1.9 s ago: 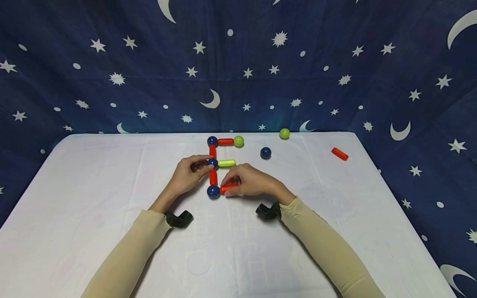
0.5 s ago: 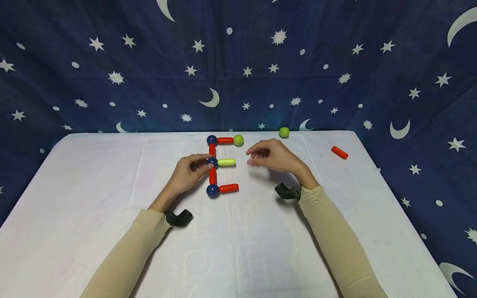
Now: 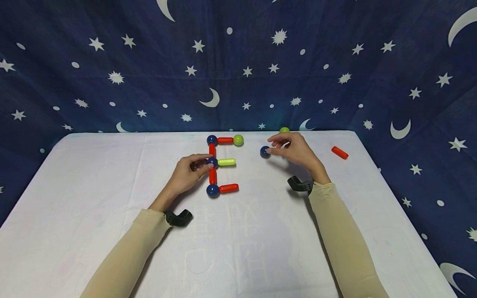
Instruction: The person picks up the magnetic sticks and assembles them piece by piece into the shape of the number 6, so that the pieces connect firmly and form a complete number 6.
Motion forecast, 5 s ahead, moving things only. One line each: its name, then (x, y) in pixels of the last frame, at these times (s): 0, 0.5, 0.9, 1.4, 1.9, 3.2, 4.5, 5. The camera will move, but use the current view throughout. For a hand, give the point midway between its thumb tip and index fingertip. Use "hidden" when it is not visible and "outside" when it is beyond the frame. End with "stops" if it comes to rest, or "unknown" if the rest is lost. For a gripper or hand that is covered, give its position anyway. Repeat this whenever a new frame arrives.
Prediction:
blue magnetic ball: (265, 152) (266, 151) (266, 151) (266, 151) (266, 151) (265, 146) (251, 153) (247, 157)
right hand: (270, 147) (265, 151) (265, 151) (265, 151) (266, 151) (265, 147) (251, 155) (247, 159)

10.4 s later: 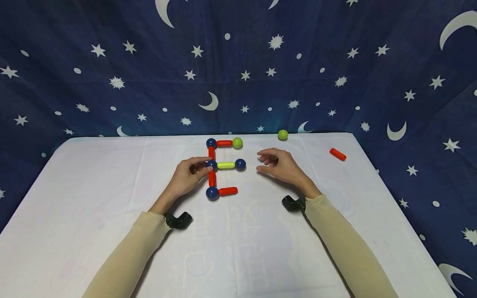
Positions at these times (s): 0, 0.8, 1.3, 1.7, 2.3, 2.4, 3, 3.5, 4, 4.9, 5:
red magnetic stick: (338, 154) (338, 154) (338, 154) (338, 154) (338, 154) (338, 154) (337, 152) (329, 150) (320, 149) (310, 147) (308, 146)
right hand: (259, 162) (289, 154) (312, 148) (328, 147) (342, 149) (342, 151) (341, 151) (331, 149) (323, 147) (312, 146) (310, 146)

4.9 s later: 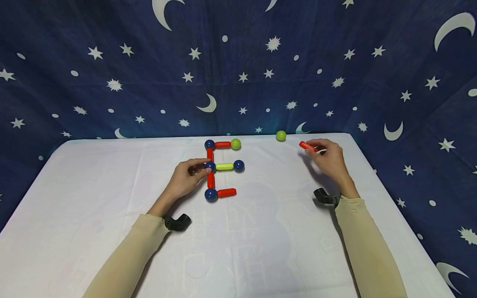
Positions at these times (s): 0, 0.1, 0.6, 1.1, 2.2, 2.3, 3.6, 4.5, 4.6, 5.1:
red magnetic stick: (308, 147) (306, 147) (298, 148) (290, 150) (274, 157) (272, 158) (258, 175) (243, 181) stops
right hand: (310, 146) (308, 146) (301, 148) (292, 150) (275, 157) (274, 158) (258, 170) (242, 178) stops

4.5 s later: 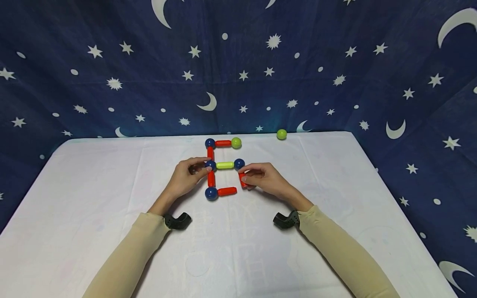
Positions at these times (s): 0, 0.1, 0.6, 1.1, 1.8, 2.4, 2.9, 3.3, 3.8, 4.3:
right hand: (242, 177) (242, 177) (241, 176) (241, 175) (241, 173) (244, 173) (259, 155) (273, 140) (282, 134) (280, 135)

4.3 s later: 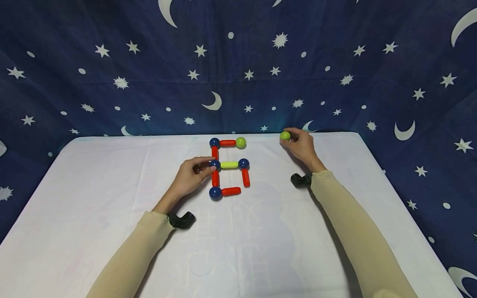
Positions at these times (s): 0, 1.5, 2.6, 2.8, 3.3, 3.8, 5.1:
green magnetic ball: (285, 137) (258, 160) (247, 189) stops
left hand: (216, 165) (216, 165) (216, 165) (216, 165) (215, 164) (219, 182) (218, 195)
right hand: (285, 135) (258, 161) (245, 191) (244, 193) (244, 194) (244, 193) (249, 170)

